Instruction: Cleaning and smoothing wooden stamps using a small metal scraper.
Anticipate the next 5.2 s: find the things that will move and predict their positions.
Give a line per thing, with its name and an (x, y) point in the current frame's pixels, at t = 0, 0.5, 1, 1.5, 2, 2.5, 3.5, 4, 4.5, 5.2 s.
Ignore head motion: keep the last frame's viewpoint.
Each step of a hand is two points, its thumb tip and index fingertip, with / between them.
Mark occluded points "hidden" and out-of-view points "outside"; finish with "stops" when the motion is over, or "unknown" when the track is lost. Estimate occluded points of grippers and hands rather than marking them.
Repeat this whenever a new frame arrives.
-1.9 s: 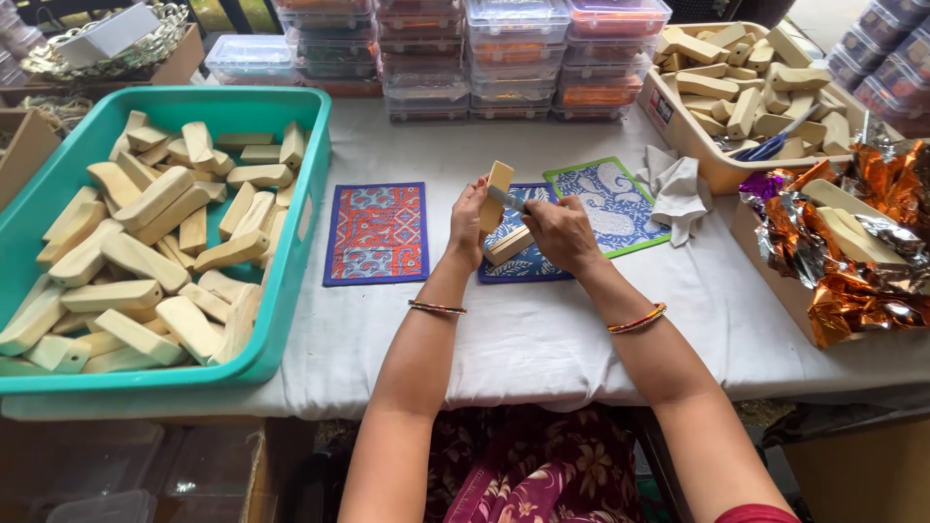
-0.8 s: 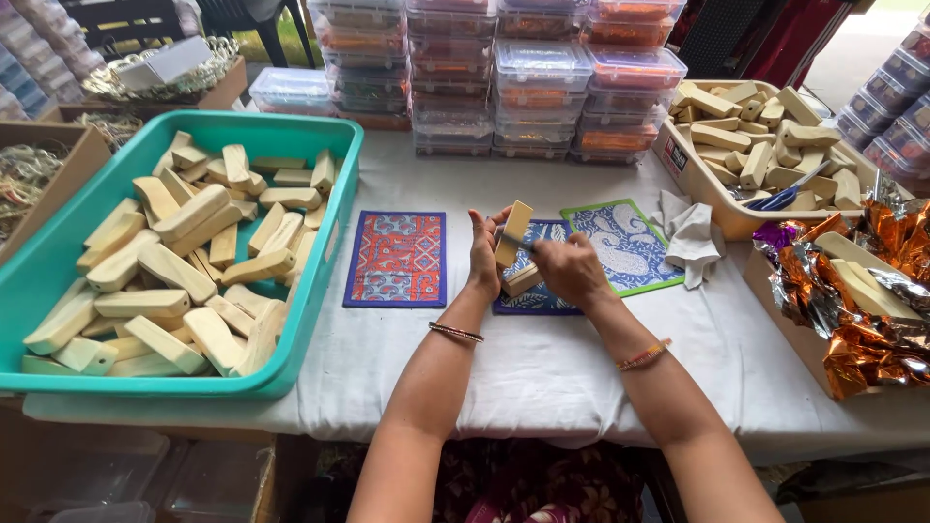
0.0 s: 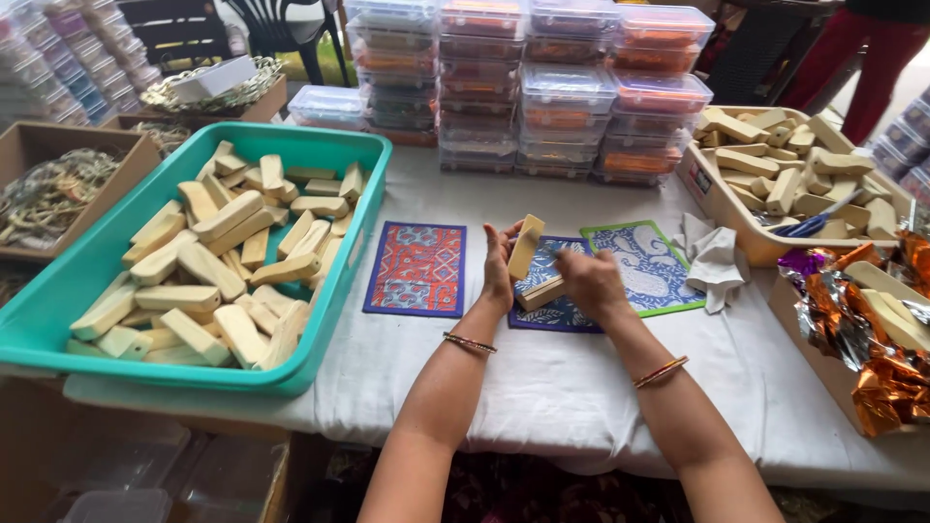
small metal scraper: (549, 251) (538, 254) (542, 258) (545, 251) (588, 224) (546, 257) (581, 227) (552, 245) (558, 235) (544, 276)
pale wooden stamp block: (525, 247) (529, 248) (534, 245) (533, 250) (544, 266) (535, 238) (571, 261) (526, 240) (538, 249) (486, 239)
pale wooden stamp block: (543, 292) (543, 292) (543, 292) (543, 292) (543, 292) (538, 264) (546, 284) (549, 293) (549, 293) (538, 286)
left hand: (484, 227)/(525, 222) (488, 225)/(530, 223) (491, 228)/(534, 225) (488, 228)/(534, 226) (551, 263)/(541, 249) (529, 231)/(535, 217) (557, 255)/(562, 246) (522, 233)/(520, 217) (526, 236)/(542, 226) (473, 234)/(475, 216)
right hand: (555, 261)/(560, 263) (550, 265)/(557, 266) (556, 265)/(560, 267) (554, 260)/(562, 266) (593, 244)/(599, 246) (557, 269)/(558, 265) (588, 247)/(597, 248) (562, 262)/(568, 260) (563, 257)/(570, 254) (544, 285)/(548, 283)

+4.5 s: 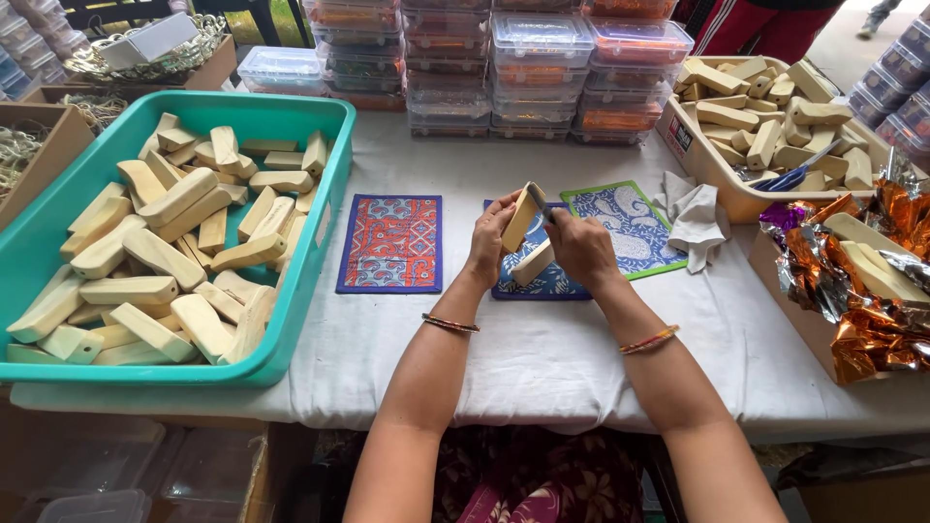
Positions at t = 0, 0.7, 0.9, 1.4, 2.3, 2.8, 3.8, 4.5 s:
small metal scraper: (541, 202) (528, 246) (530, 215) (591, 188) (555, 206) (541, 209) (517, 243) (515, 237)
pale wooden stamp block: (520, 218) (465, 209) (470, 212) (549, 252) (509, 231) (503, 224) stops
pale wooden stamp block: (533, 263) (522, 256) (539, 265) (558, 258) (522, 223) (514, 218) (524, 227) (519, 224)
left hand: (508, 205)/(524, 193) (452, 204)/(452, 185) (459, 198)/(456, 187) (555, 272)/(545, 235) (495, 207)/(518, 207) (497, 207)/(501, 194) (502, 205)/(518, 206) (497, 204)/(517, 206)
right hand: (547, 224)/(554, 222) (528, 255)/(532, 252) (538, 232)/(546, 239) (586, 203)/(580, 214) (542, 223)/(540, 231) (550, 222)/(552, 224) (528, 249)/(545, 252) (528, 245)/(542, 245)

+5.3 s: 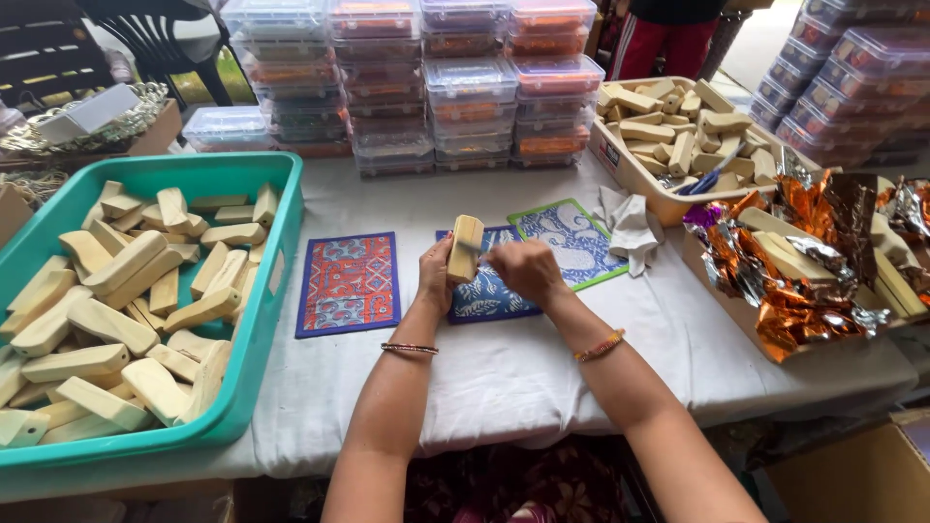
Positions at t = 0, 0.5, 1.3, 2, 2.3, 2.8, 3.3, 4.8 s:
small metal scraper: (477, 253) (469, 267) (479, 244) (466, 267) (476, 253) (474, 258) (485, 248) (484, 232)
right hand: (484, 255)/(501, 259) (479, 272)/(498, 273) (483, 255)/(499, 258) (473, 273)/(493, 273) (485, 254)/(499, 262) (481, 262)/(494, 266) (492, 249)/(502, 254) (490, 241)/(505, 252)

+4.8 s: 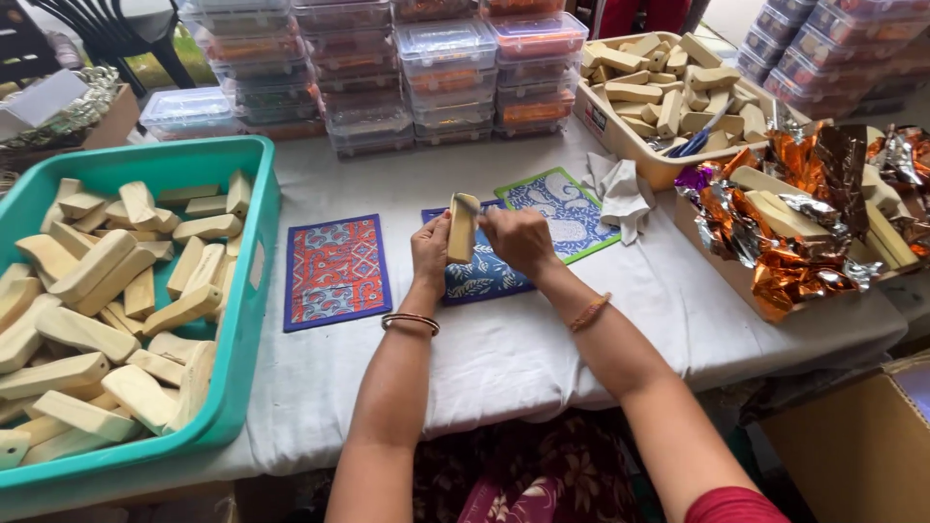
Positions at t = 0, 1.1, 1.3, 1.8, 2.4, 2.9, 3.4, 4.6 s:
small metal scraper: (471, 208) (471, 242) (462, 250) (480, 229) (477, 230) (462, 255) (459, 238) (475, 232)
pale wooden stamp block: (458, 228) (458, 225) (459, 229) (467, 232) (461, 242) (427, 232) (446, 233) (451, 234)
pale wooden stamp block: (468, 230) (469, 226) (470, 230) (475, 231) (466, 249) (453, 232) (456, 234) (463, 236)
left hand: (445, 214)/(459, 215) (441, 213)/(458, 212) (445, 216)/(460, 215) (464, 220)/(463, 216) (466, 255)/(452, 225) (414, 210)/(418, 195) (436, 211)/(446, 204) (439, 219)/(452, 199)
right hand: (477, 217)/(494, 227) (478, 241)/(495, 246) (469, 256)/(486, 251) (486, 230)/(504, 242) (487, 235)/(506, 247) (474, 254)/(493, 257) (469, 241)/(488, 248) (481, 234)/(498, 246)

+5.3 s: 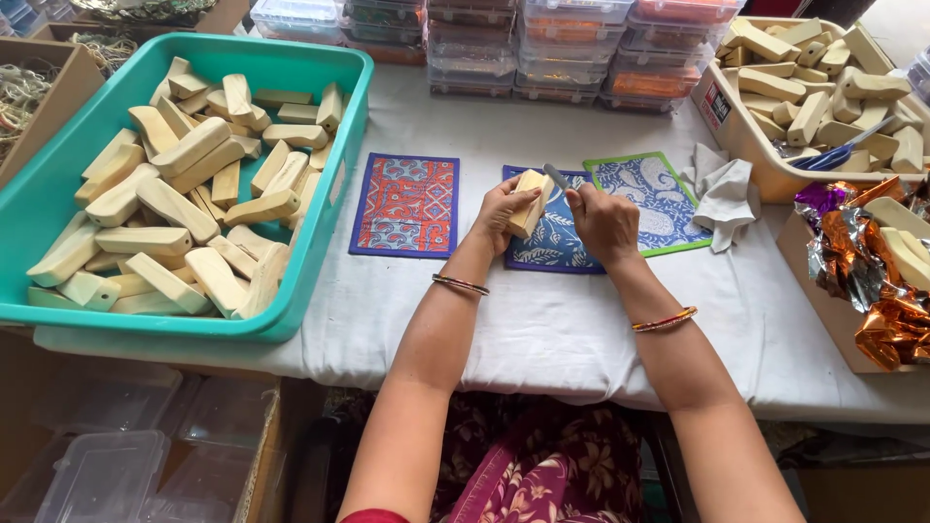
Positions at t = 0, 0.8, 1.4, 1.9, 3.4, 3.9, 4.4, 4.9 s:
small metal scraper: (559, 180) (525, 217) (571, 167) (540, 205) (565, 172) (547, 195) (536, 203) (551, 187)
pale wooden stamp block: (525, 200) (531, 201) (486, 195) (484, 204) stops
pale wooden stamp block: (536, 205) (548, 203) (548, 203) (543, 181) (540, 190) stops
left hand: (532, 182)/(535, 175) (486, 158)/(541, 159) (546, 218)/(535, 190) (513, 157)/(545, 164) (530, 178)/(547, 167) (532, 174)/(541, 169) (512, 163)/(543, 173) (524, 174)/(539, 181)
right hand: (568, 189)/(584, 206) (533, 227)/(556, 230) (581, 178)/(591, 196) (549, 212)/(567, 223) (570, 185)/(583, 200) (553, 202)/(568, 200) (549, 214)/(558, 209) (562, 201)/(567, 192)

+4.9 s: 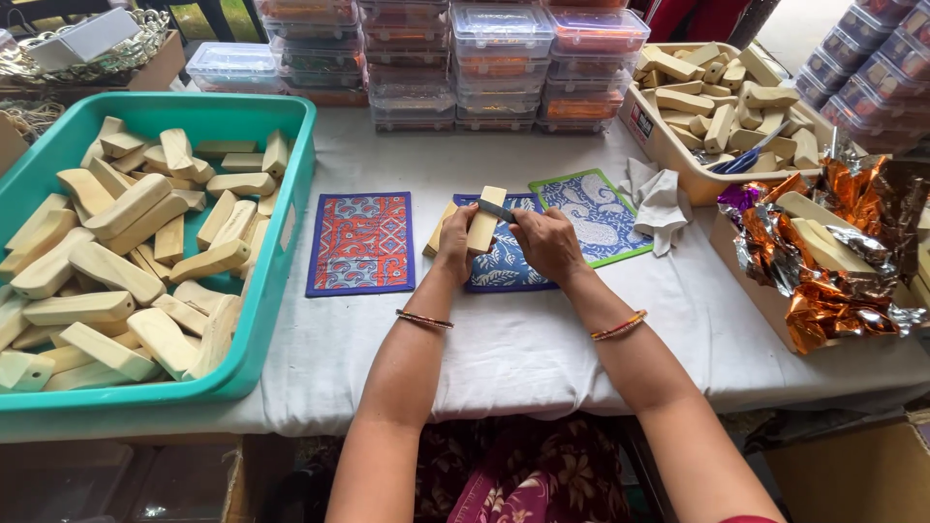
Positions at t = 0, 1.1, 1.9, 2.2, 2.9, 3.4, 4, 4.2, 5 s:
small metal scraper: (497, 211) (501, 194) (508, 204) (496, 195) (496, 186) (487, 203) (491, 207) (501, 190) (477, 215)
pale wooden stamp block: (439, 230) (439, 230) (447, 212) (469, 211) (478, 212) stops
pale wooden stamp block: (485, 218) (481, 217) (498, 232) stops
left hand: (471, 201)/(487, 206) (445, 201)/(486, 201) (450, 221)/(444, 202) (464, 201)/(467, 182) (469, 204)/(479, 184) (458, 192)/(475, 184) (432, 186)/(478, 184) stops
right hand: (509, 223)/(513, 213) (511, 215)/(517, 215) (521, 218)/(523, 224) (506, 211)/(510, 209) (506, 201)/(516, 205) (499, 214)/(501, 206) (500, 214)/(507, 209) (510, 202)/(520, 204) (491, 227)/(498, 217)

